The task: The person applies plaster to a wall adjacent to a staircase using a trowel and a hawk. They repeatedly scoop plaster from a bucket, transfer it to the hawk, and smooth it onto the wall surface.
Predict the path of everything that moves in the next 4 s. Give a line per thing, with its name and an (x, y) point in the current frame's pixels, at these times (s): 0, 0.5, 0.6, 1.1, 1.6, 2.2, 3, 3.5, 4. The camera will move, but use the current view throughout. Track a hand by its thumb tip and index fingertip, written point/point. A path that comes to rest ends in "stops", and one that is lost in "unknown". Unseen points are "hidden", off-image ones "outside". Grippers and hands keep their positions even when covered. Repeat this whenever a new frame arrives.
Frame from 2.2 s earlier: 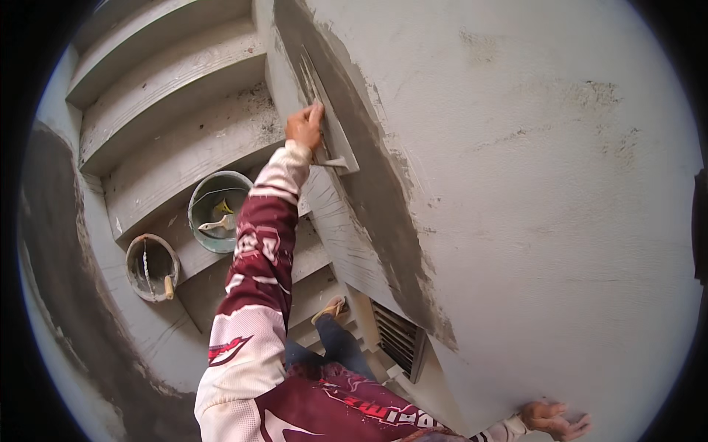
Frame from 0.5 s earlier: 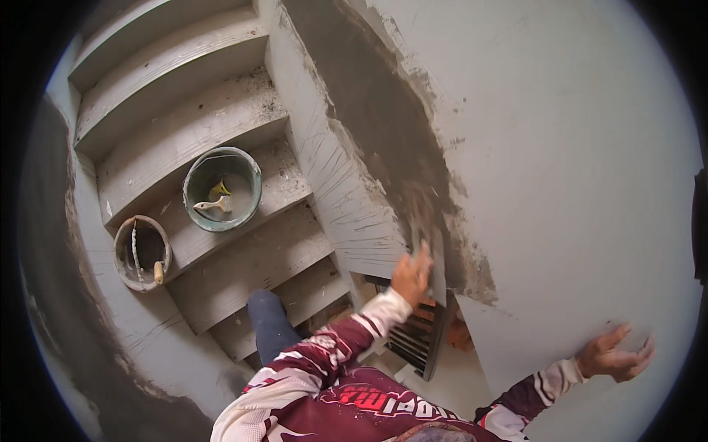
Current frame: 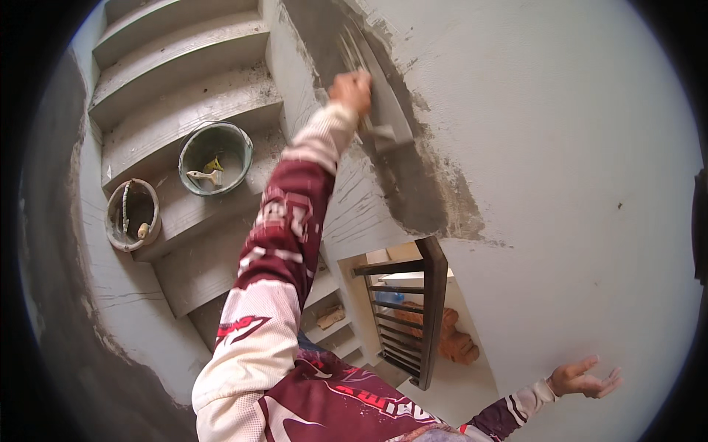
rectangular metal plastering trowel: (376, 91) (397, 158) (371, 103) (419, 182) (444, 230) (421, 203) (393, 208) (361, 118) (348, 68)
left hand: (370, 80)/(367, 89) (393, 135)/(392, 141) (365, 90)/(364, 103) (417, 184)/(415, 179) (440, 247)/(440, 223) (413, 201)/(409, 188) (391, 202)/(390, 203) (355, 111)/(354, 121) (347, 53)/(347, 63)

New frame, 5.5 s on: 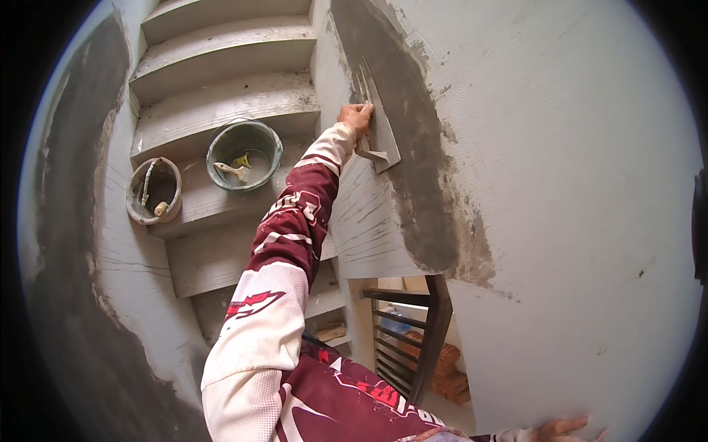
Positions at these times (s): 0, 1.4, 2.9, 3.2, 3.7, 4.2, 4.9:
rectangular metal plastering trowel: (377, 119) (419, 182) (418, 162) (418, 164) (415, 287) (426, 309) (439, 326)
left hand: (373, 105)/(375, 115) (415, 180)/(415, 166) (413, 145)/(413, 148) (415, 154)/(412, 150) (403, 309)/(408, 288) (417, 322)/(425, 304) (433, 344)/(439, 322)
right hand: (591, 417)/(608, 428) (595, 415)/(605, 440) (593, 426)/(602, 438) (591, 420)/(606, 432) (591, 420)/(600, 435) (571, 427)/outside (569, 430)/outside

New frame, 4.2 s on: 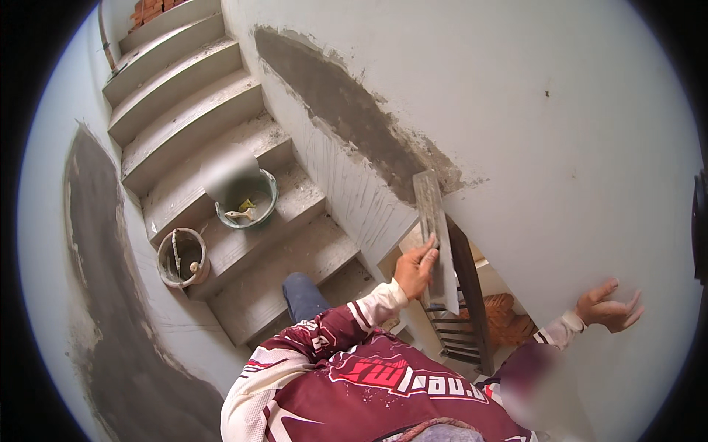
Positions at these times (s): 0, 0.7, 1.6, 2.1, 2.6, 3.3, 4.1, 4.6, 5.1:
rectangular metal plastering trowel: (436, 239) (453, 247) (402, 148) (374, 111) (353, 90) (332, 76) (382, 114) (407, 217) (335, 257)
left hand: (434, 252)/(434, 236) (455, 263)/(453, 245) (399, 146)/(397, 138) (369, 103)/(373, 105) (343, 77)/(348, 82) (326, 64)/(331, 71) (378, 113)/(382, 113) (404, 218)/(403, 218) (327, 258)/(334, 257)

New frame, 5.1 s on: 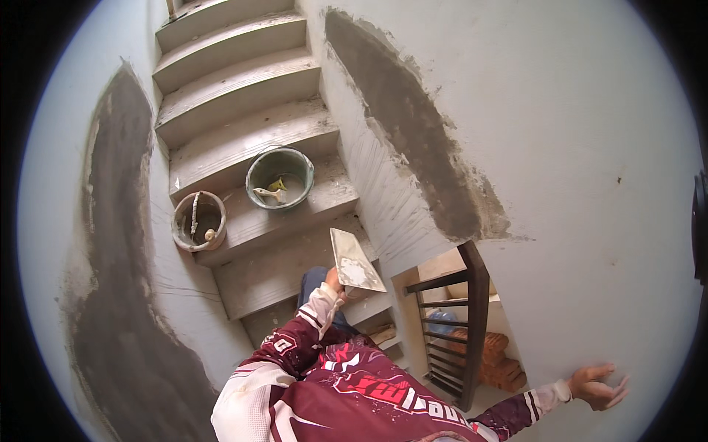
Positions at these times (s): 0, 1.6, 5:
rectangular metal plastering trowel: (354, 263) (293, 200) (394, 81)
left hand: (347, 262)/(353, 263) (286, 195)/(290, 207) (384, 78)/(387, 84)
right hand: (619, 364)/(625, 378) (612, 235)/(639, 224) (594, 128)/(627, 118)

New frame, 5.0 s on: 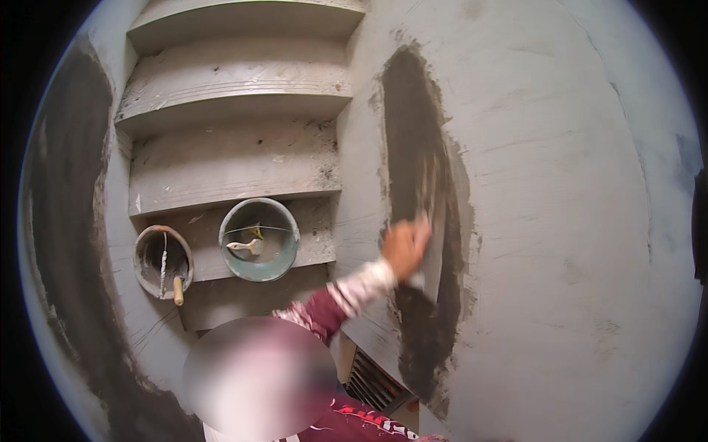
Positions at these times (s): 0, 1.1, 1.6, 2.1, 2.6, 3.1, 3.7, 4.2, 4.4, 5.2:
rectangular metal plastering trowel: (430, 230) (380, 85) (404, 293) (415, 235) (399, 160) (400, 312) (384, 244) (375, 155) (394, 309) (410, 273)
left hand: (422, 224)/(420, 220) (380, 71)/(376, 80) (403, 301)/(404, 289) (413, 238)/(413, 230) (396, 146)/(391, 154) (399, 323)/(398, 313) (383, 244)/(378, 253) (374, 148)/(371, 155) (395, 317)/(393, 307) (408, 283)/(410, 272)

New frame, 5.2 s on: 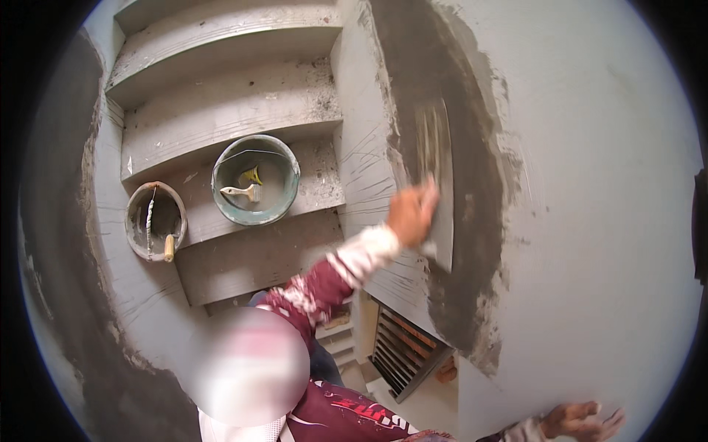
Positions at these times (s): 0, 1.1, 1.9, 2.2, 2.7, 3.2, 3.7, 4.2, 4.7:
rectangular metal plastering trowel: (437, 183) (460, 286) (469, 256) (467, 235) (490, 175) (437, 307) (423, 191) (419, 208) (418, 328)
left hand: (436, 194)/(437, 184) (457, 287)/(455, 277) (472, 254)/(462, 243) (464, 230)/(455, 233) (490, 170)/(474, 173) (438, 316)/(438, 303) (418, 185)/(412, 188) (417, 205)/(411, 207) (417, 335)/(416, 326)
right hand: (602, 395)/(624, 409) outside outside outside outside outside outside outside outside

